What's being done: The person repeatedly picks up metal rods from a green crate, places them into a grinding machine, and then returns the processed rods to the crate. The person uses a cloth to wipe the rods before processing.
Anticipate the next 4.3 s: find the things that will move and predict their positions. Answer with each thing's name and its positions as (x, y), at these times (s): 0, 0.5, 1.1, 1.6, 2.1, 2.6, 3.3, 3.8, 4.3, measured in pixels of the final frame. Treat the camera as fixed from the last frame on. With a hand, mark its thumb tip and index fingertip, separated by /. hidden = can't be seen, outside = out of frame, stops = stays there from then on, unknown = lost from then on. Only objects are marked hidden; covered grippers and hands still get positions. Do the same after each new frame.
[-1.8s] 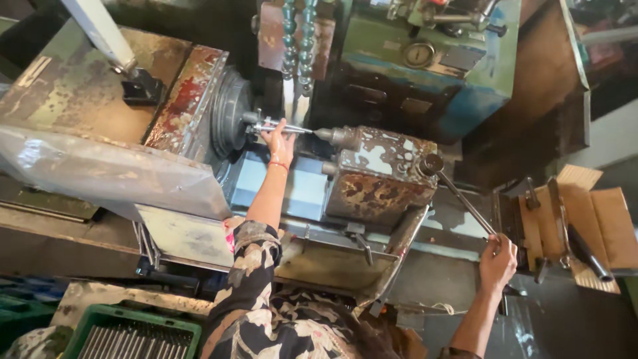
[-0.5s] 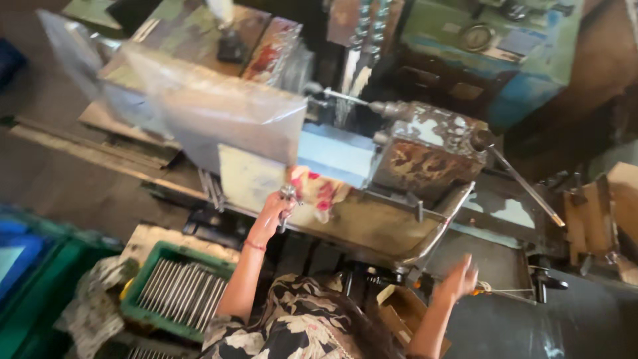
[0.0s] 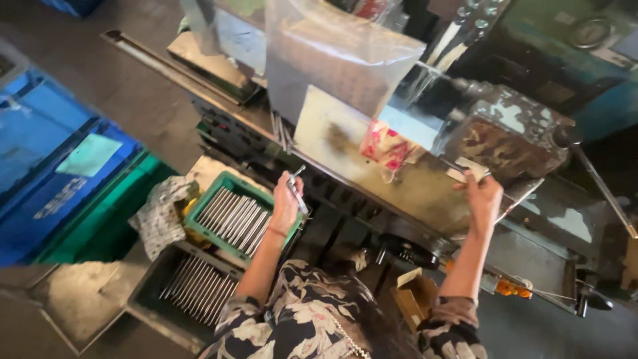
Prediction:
steel rod: (297, 195) (300, 212) (306, 223) (270, 213) (305, 200) (291, 221) (276, 218) (276, 227) (250, 226)
metal driving dog clamp: (293, 178) (288, 197) (283, 219) (243, 208) (298, 204) (291, 218) (275, 215) (270, 203) (318, 208)
flat metal snap gauge: (467, 172) (319, 209) (328, 220) (452, 185) hidden hidden hidden hidden hidden
small metal clamp key: hidden hidden hidden hidden hidden (320, 219) (305, 216) (292, 203) (337, 214)
left hand: (289, 172)/(297, 182) (294, 197)/(289, 200) (282, 203)/(280, 215) (261, 194)/(263, 203) (306, 203)/(306, 206) (309, 208)/(299, 225) (291, 201)/(284, 219) (281, 205)/(283, 211) (254, 231)/(251, 220)
right hand: (461, 174)/(460, 179) (318, 209)/(322, 213) (327, 218)/(331, 224) (439, 179)/(445, 186) (387, 199)/(382, 204) (330, 217)/(321, 225) (298, 215)/(300, 210) (286, 200)/(287, 195) (336, 215)/(338, 211)

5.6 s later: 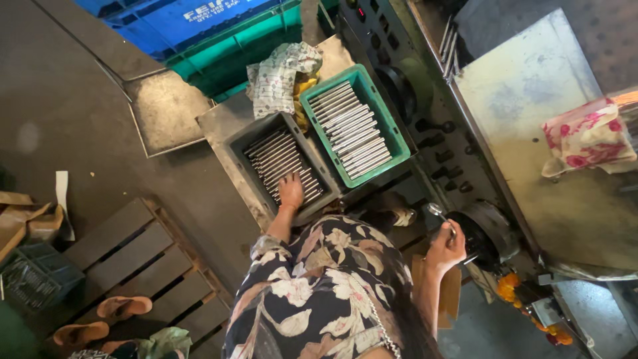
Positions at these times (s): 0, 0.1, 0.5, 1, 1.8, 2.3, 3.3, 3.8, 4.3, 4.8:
steel rod: hidden hidden (301, 169) (417, 189) (431, 202) (493, 215) (614, 211) outside outside outside
metal driving dog clamp: (435, 209) (431, 207) (418, 201) (437, 179) (469, 192) (499, 214) outside outside outside outside
small metal clamp key: (448, 224) (445, 222) (433, 216) (450, 198) (475, 217) (498, 244) (626, 240) hidden hidden hidden
left hand: (302, 176)/(297, 164) (301, 175)/(297, 164) (310, 165)/(305, 161) (429, 187)/(440, 172) (480, 207)/(474, 201) (511, 235)/(506, 225) outside outside outside outside
right hand: (446, 223)/(449, 220) (443, 221)/(445, 218) (431, 215)/(435, 210) (451, 203)/(453, 196) (474, 219)/(480, 219) (492, 240)/(500, 235) (620, 241)/(606, 250) outside outside outside

